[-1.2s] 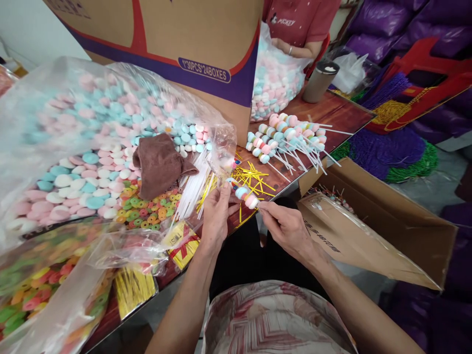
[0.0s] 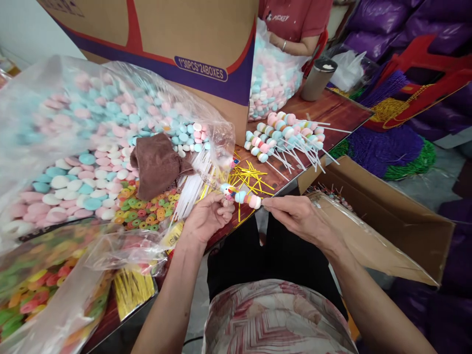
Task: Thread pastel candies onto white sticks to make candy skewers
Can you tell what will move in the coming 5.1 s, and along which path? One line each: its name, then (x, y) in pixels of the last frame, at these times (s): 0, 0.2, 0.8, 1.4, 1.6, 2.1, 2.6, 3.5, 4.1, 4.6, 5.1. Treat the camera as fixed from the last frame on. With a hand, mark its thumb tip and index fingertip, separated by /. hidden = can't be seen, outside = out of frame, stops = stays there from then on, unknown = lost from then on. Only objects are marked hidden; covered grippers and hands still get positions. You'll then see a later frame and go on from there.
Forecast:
pastel candy skewer: (243, 198) (243, 195) (244, 197) (240, 197) (238, 198) (235, 194) (233, 192) (226, 196) (226, 200) (229, 196) (226, 199)
clear printed candy wrapper: (222, 192) (223, 186) (223, 190) (222, 184) (220, 183) (221, 177) (216, 177) (198, 178) (214, 182) stops
left hand: (228, 197)/(224, 195) (230, 190)/(229, 195) (228, 192)/(225, 199) (231, 191)/(229, 200) (218, 179)/(229, 186) (234, 179)/(240, 186) (236, 182)/(243, 190) (202, 165)/(213, 174) (224, 173)/(227, 181) (239, 179)/(237, 190) (234, 178)/(234, 184)
right hand: (271, 207)/(261, 208) (266, 207)/(257, 207) (269, 207)/(261, 211) (259, 212)/(252, 213) (258, 212)/(251, 212) (249, 210)/(242, 215) (248, 206)/(243, 211) (244, 212)/(240, 197) (242, 216)/(228, 200) (243, 212)/(230, 201) (234, 213)/(224, 195)

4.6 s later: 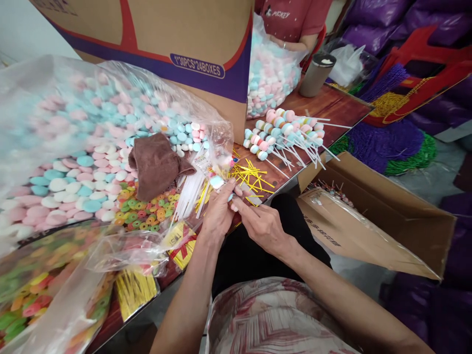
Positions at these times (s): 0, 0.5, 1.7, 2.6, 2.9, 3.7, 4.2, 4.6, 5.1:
left hand: (239, 178)/(237, 189) (233, 177)/(233, 183) (218, 169)/(235, 176) (221, 169)/(230, 182) (234, 176)/(234, 184) (234, 179)/(232, 184) (233, 175)/(230, 182) (241, 182)/(245, 187) (214, 170)/(221, 178)
right hand: (244, 211)/(231, 200) (235, 212)/(224, 195) (247, 205)/(243, 197) (247, 213)/(232, 201) (247, 215)/(231, 201) (244, 216)/(230, 201) (244, 213)/(238, 208) (244, 207)/(238, 210) (246, 210)/(243, 215)

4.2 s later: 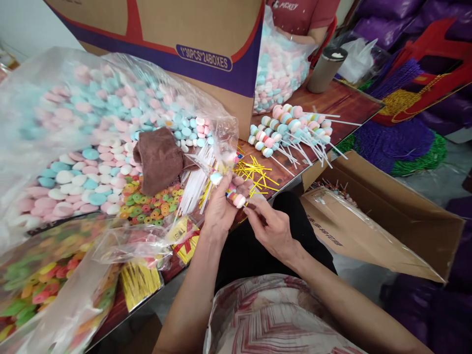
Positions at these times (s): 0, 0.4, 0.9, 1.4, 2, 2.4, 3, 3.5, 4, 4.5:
pastel candy skewer: (231, 194) (233, 189) (231, 191) (231, 190) (231, 188) (236, 180) (235, 181) (236, 183) (235, 188) (234, 188)
clear printed candy wrapper: (216, 178) (221, 177) (220, 180) (220, 179) (219, 179) (227, 171) (229, 173) (226, 174) (225, 183) (228, 183)
left hand: (237, 171)/(234, 178) (245, 178)/(249, 184) (218, 166)/(224, 174) (227, 170)/(235, 180) (223, 171)/(232, 178) (239, 187)/(235, 188) (239, 184)/(236, 190) (239, 188)/(231, 199) (236, 194)/(228, 202) (237, 195)/(232, 205)
right hand: (248, 210)/(241, 204) (247, 203)/(241, 206) (249, 206)/(247, 212) (246, 205)/(244, 213) (247, 204)/(243, 194) (251, 201)/(247, 189) (250, 202)/(245, 191) (250, 201)/(248, 188) (252, 199)/(249, 190) (248, 203)/(244, 204)

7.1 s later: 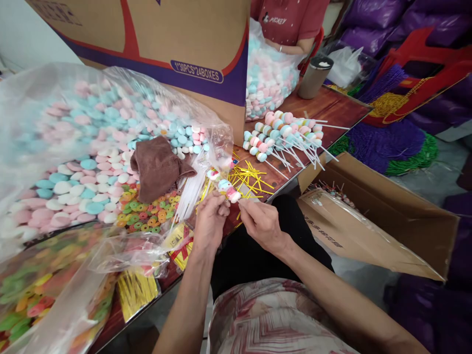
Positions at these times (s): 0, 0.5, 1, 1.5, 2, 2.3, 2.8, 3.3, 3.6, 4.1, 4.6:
pastel candy skewer: (228, 190) (228, 190) (226, 190) (228, 187) (234, 183) (226, 183) (224, 185) (224, 188) (232, 188) (218, 183) (219, 184)
clear printed candy wrapper: (222, 184) (222, 184) (221, 185) (223, 182) (230, 179) (222, 178) (220, 180) (219, 184) (227, 183) (216, 179) (215, 179)
left hand: (231, 196)/(224, 202) (221, 188)/(225, 195) (223, 179)/(232, 183) (232, 184)/(237, 186) (241, 196)/(243, 192) (229, 194)/(235, 192) (224, 190)/(225, 196) (227, 197)/(225, 207) (234, 200)/(232, 211) (230, 187)/(234, 186) (238, 195)/(246, 195)
right hand: (244, 206)/(237, 208) (241, 206)/(236, 208) (241, 209)/(231, 198) (242, 202)/(239, 195) (245, 202)/(242, 209) (241, 207)/(234, 205) (241, 207)/(240, 214) (244, 209)/(241, 218) (242, 205)/(241, 216) (239, 209)/(236, 215) (241, 210)/(246, 226)

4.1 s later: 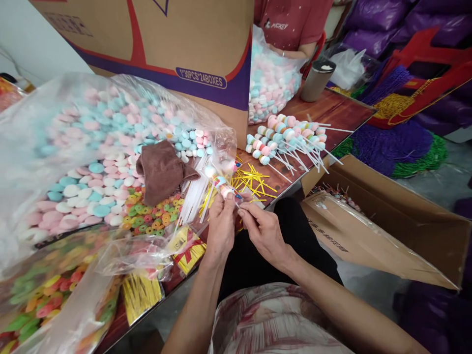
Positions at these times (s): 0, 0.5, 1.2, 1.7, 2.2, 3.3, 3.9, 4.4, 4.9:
pastel candy skewer: (222, 186) (222, 187) (199, 195) (223, 186) (222, 185) (234, 179) (231, 183) (242, 182) (238, 180)
clear printed candy wrapper: (219, 182) (218, 182) (194, 188) (224, 179) (223, 177) (235, 174) (231, 176) (244, 177) (238, 175)
gold twist tie: hidden hidden hidden hidden (251, 175) (224, 197) (232, 204) (237, 200) (239, 200)
left hand: (234, 190)/(237, 189) (241, 198)/(250, 198) (212, 209)/(216, 208) (223, 202)/(221, 206) (220, 202)/(216, 203) (236, 197)/(232, 198) (233, 198)/(229, 204) (240, 199)/(236, 199) (243, 199)/(237, 201)
right hand: (243, 212)/(239, 218) (244, 213)/(250, 230) (228, 217)/(232, 232) (261, 173)/(256, 174) (259, 173)/(258, 174) (235, 198)/(238, 203) (235, 202)/(241, 205) unknown

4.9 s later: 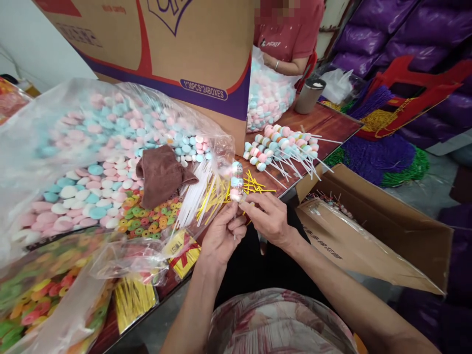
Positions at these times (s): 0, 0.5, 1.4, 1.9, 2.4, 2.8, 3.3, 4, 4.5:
pastel candy skewer: (236, 185) (246, 220) (376, 167) hidden hidden hidden hidden hidden hidden
clear printed candy wrapper: (236, 180) (246, 226) (382, 163) hidden hidden hidden hidden hidden hidden
gold twist tie: (237, 204) (242, 202) (360, 178) hidden hidden hidden hidden hidden hidden
clear printed candy wrapper: hidden hidden hidden (224, 165) (244, 184) (250, 183) (243, 184) (259, 183) (252, 185)
left hand: (240, 202)/(235, 204) (229, 197)/(250, 209) (236, 168)/(241, 166) (226, 162)/(227, 164) (239, 188)/(244, 200) (240, 180)/(236, 180) (235, 183)/(235, 189) (184, 179)/(169, 168) (163, 162)/(164, 172)
right hand: (249, 205)/(238, 208) (253, 200)/(253, 209) (352, 182)/(347, 181) (285, 195)/(280, 195) (251, 183)/(255, 190) (257, 183)/(261, 198) (251, 184)/(257, 199) (265, 182)/(265, 197) (261, 186)/(263, 200)

